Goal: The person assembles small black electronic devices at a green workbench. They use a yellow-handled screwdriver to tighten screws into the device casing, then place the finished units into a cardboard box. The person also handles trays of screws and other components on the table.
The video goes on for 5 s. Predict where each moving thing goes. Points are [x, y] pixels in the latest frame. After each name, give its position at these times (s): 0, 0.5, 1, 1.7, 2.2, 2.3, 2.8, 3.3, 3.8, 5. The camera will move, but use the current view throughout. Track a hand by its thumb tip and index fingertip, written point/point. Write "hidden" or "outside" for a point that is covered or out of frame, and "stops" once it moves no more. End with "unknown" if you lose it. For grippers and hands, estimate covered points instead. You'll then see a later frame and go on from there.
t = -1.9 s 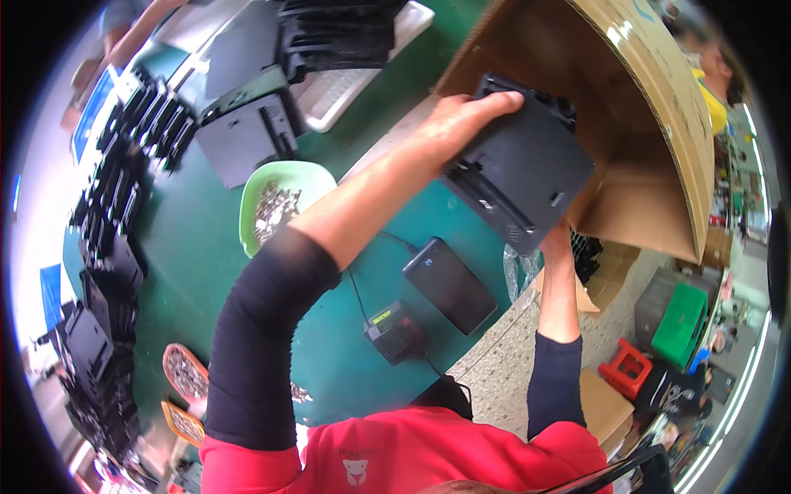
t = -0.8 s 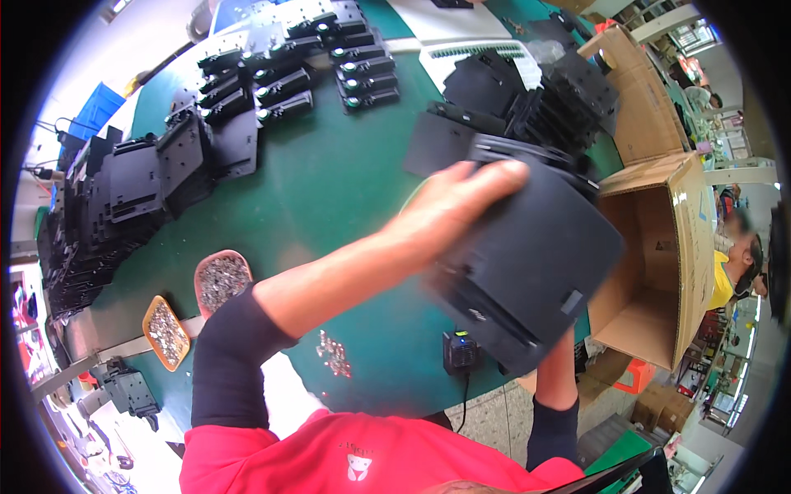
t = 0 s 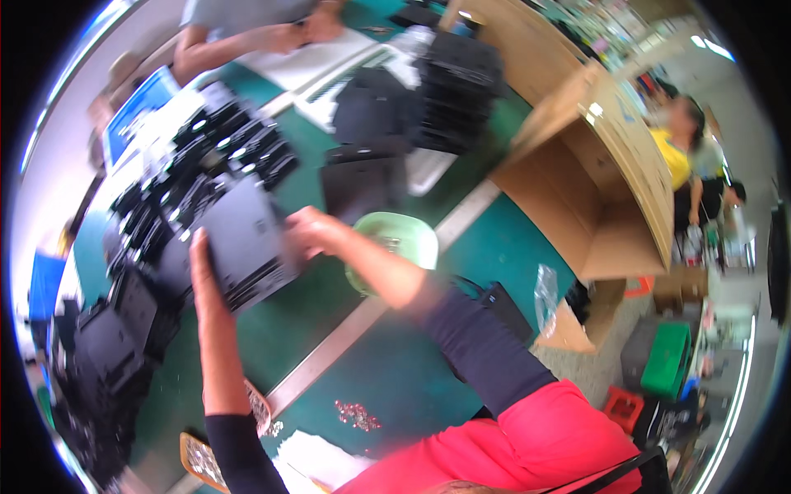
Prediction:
stack of black plastic casings: [247, 243] [250, 243] [245, 237] [256, 232] [256, 219] [253, 223] [264, 307] stops
green tray of metal parts: [393, 251] [393, 251] [393, 251] [393, 251] [393, 251] [393, 251] [393, 251] [393, 251] [393, 251] [390, 279]
left hand: [198, 232]/[218, 227] [196, 218]/[190, 217] [188, 205]/[185, 203] [207, 193]/[215, 186] [202, 183]/[222, 176] [189, 187]/[218, 177] [252, 358]/[227, 341] [368, 472]/[346, 465] [355, 482]/[335, 470] [352, 481]/[329, 469]
right hand: [285, 239]/[284, 238] [257, 215]/[261, 201] [263, 303]/[273, 210] [260, 249]/[288, 172] [312, 181]/[319, 160] [327, 194]/[325, 182] [359, 392]/[355, 383] [353, 394]/[348, 382] [331, 403]/[325, 398] [393, 301]/[387, 290]

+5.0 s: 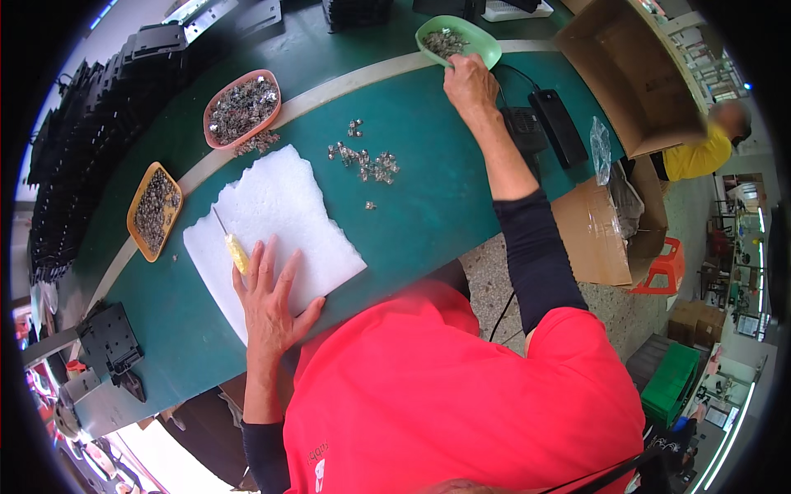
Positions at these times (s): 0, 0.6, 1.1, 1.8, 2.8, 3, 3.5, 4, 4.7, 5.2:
yellow-handled screwdriver: [232, 246] [232, 246] [249, 239] [261, 222] [347, 185] [366, 178] [413, 151] [411, 126] [346, 139] [356, 156]
black plastic casing with slot: [110, 338] [110, 338] [110, 338] [111, 327] [227, 261] [277, 253] [291, 250] [294, 246] [294, 242] [303, 240]
green tray of metal parts: [457, 43] [434, 68] stops
small metal clip: hidden hidden hidden hidden hidden hidden hidden hidden [331, 148] [324, 207]
left hand: [319, 297]/[298, 253] [321, 301]/[297, 253] [327, 308]/[316, 275] [131, 330]/[116, 341] [173, 248]/[176, 212] [250, 217]/[263, 194] [278, 224]/[267, 200] [279, 241]/[261, 213] [273, 242]/[256, 219] [288, 221]/[271, 195]
right hand: [453, 70]/[449, 65] [363, 149]/[354, 141] [262, 243]/[280, 229] [268, 205]/[272, 215] [311, 212]/[312, 215] [348, 191]/[352, 192] [391, 143]/[389, 154] [394, 136]/[396, 130] [335, 143]/[341, 136] [327, 207]/[332, 204]

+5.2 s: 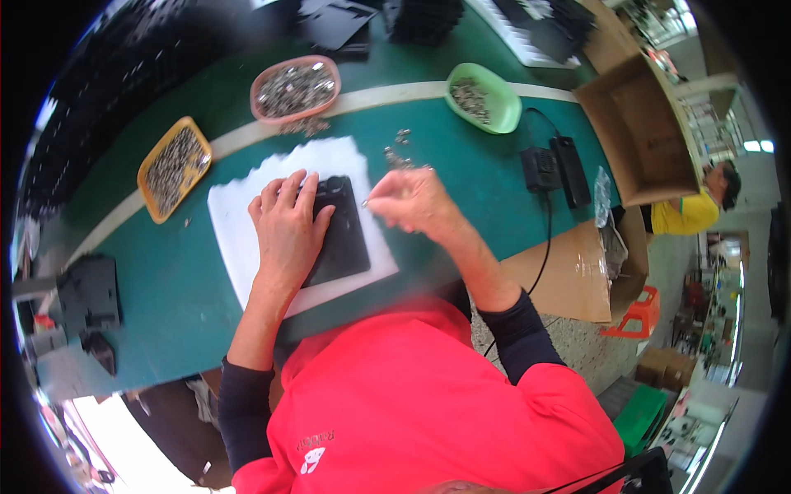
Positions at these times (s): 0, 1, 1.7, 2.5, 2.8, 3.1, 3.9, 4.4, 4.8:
yellow-handled screwdriver: [411, 161] [429, 205] [434, 215] [417, 214] [413, 205] [409, 201] [351, 183] [339, 176] [332, 179]
black plastic casing with slot: [331, 232] [294, 251] [301, 252] [301, 252] [301, 252] [301, 252] [311, 250] [319, 250] [319, 251]
small metal clip: [366, 203] [389, 199] [397, 221] [380, 221] [375, 206] [371, 204] [322, 195] [315, 195] [312, 196]
left hand: [322, 210]/[312, 179] [238, 254]/[234, 225] outside/[186, 493] [490, 456]/[504, 398] outside/[299, 482] [283, 490]/[252, 487] [300, 233]/[274, 205] [310, 226]/[283, 205] [310, 227]/[284, 207]
right hand: [371, 203]/[373, 201] [399, 199]/[396, 198] [402, 217]/[396, 214] [386, 216]/[383, 217] [383, 202]/[378, 199] [378, 203]/[374, 203] [321, 193]/[326, 195] [311, 192]/[326, 197] [308, 195]/[325, 195]

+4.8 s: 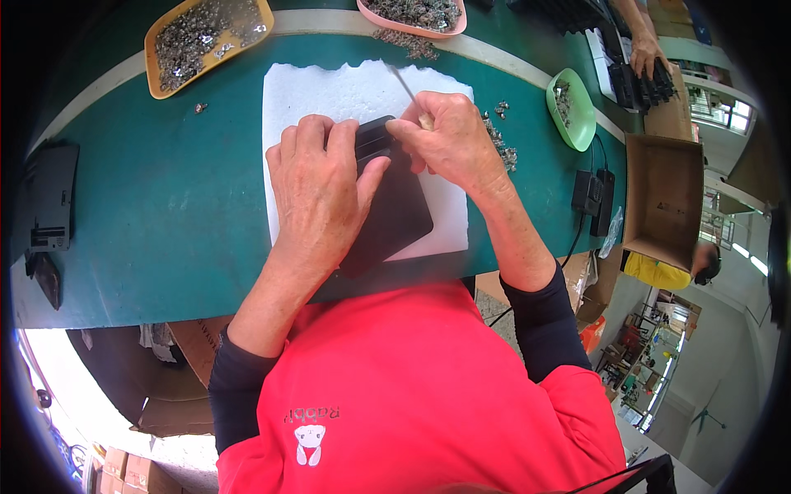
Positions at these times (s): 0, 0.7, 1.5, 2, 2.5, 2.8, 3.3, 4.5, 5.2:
yellow-handled screwdriver: [424, 119] [445, 131] [422, 115] [424, 119] [430, 148] [420, 147] [412, 144] [402, 134] [417, 128]
black plastic casing with slot: [379, 198] [381, 196] [376, 198] [374, 198] [385, 191] [385, 190] [388, 192] [394, 191] [399, 182]
left hand: [375, 164]/[355, 127] [376, 166]/[356, 130] [365, 160]/[346, 119] [356, 146]/[338, 122] [357, 141]/[338, 129] [357, 136]/[346, 119] [359, 137]/[356, 117] [365, 140]/[361, 120] [364, 136]/[356, 110]
right hand: [387, 124]/[404, 132] [401, 131]/[410, 136] [385, 131]/[393, 135] [394, 130]/[397, 136] [422, 151]/[410, 130] [421, 153]/[406, 128] [421, 151]/[405, 131] [424, 160]/[415, 141] [428, 137]/[420, 127]

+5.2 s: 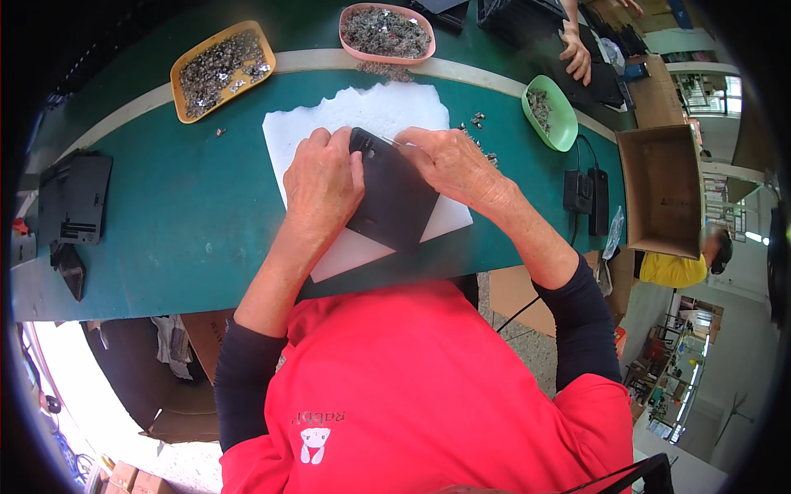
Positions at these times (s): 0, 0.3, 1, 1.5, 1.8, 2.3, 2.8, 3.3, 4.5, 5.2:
yellow-handled screwdriver: [399, 144] [386, 144] [385, 146] [383, 145] [381, 143] [381, 142] [377, 141] [376, 141] [501, 121] hidden
black plastic casing with slot: [387, 191] [387, 193] [386, 193] [386, 192] [390, 194] [387, 192] [387, 192] [386, 192] [384, 192] [366, 201]
left hand: [354, 154]/[347, 134] [356, 155]/[347, 134] [360, 159]/[351, 137] [361, 160]/[354, 139] [364, 162]/[358, 139] [361, 158]/[352, 138] [360, 159]/[352, 139] [360, 159]/[353, 138] [355, 153]/[357, 127] [293, 100]/[293, 90]
right hand: [409, 150]/[403, 143] [413, 155]/[402, 147] [421, 162]/[402, 148] [408, 159]/[406, 161] [401, 150]/[407, 156] [411, 156]/[408, 157] [406, 158]/[401, 152] [401, 157]/[399, 153] [487, 120]/[488, 121] [414, 85]/[416, 83]

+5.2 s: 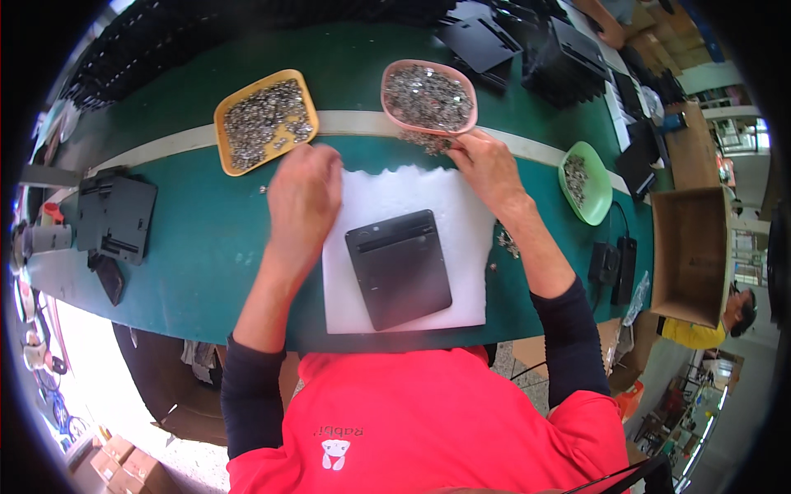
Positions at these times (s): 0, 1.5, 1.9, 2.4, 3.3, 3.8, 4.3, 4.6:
yellow-handled screwdriver: hidden [445, 222] [435, 219] [422, 215] [405, 195] [422, 205] [444, 224] [440, 226]
left hand: [336, 165]/[336, 154] [268, 131]/[266, 127] [266, 138]/[265, 133] [348, 227]/[350, 222] [352, 233]/[352, 227] [355, 227]/[354, 221] [355, 231]/[358, 219] [358, 232]/[362, 222]
right hand: [455, 151]/[456, 148] [415, 229]/[411, 221] [408, 234]/[402, 228] [403, 229]/[397, 220] [398, 229]/[398, 218] [407, 239]/[406, 226] [419, 243]/[418, 232] [417, 243]/[415, 232]

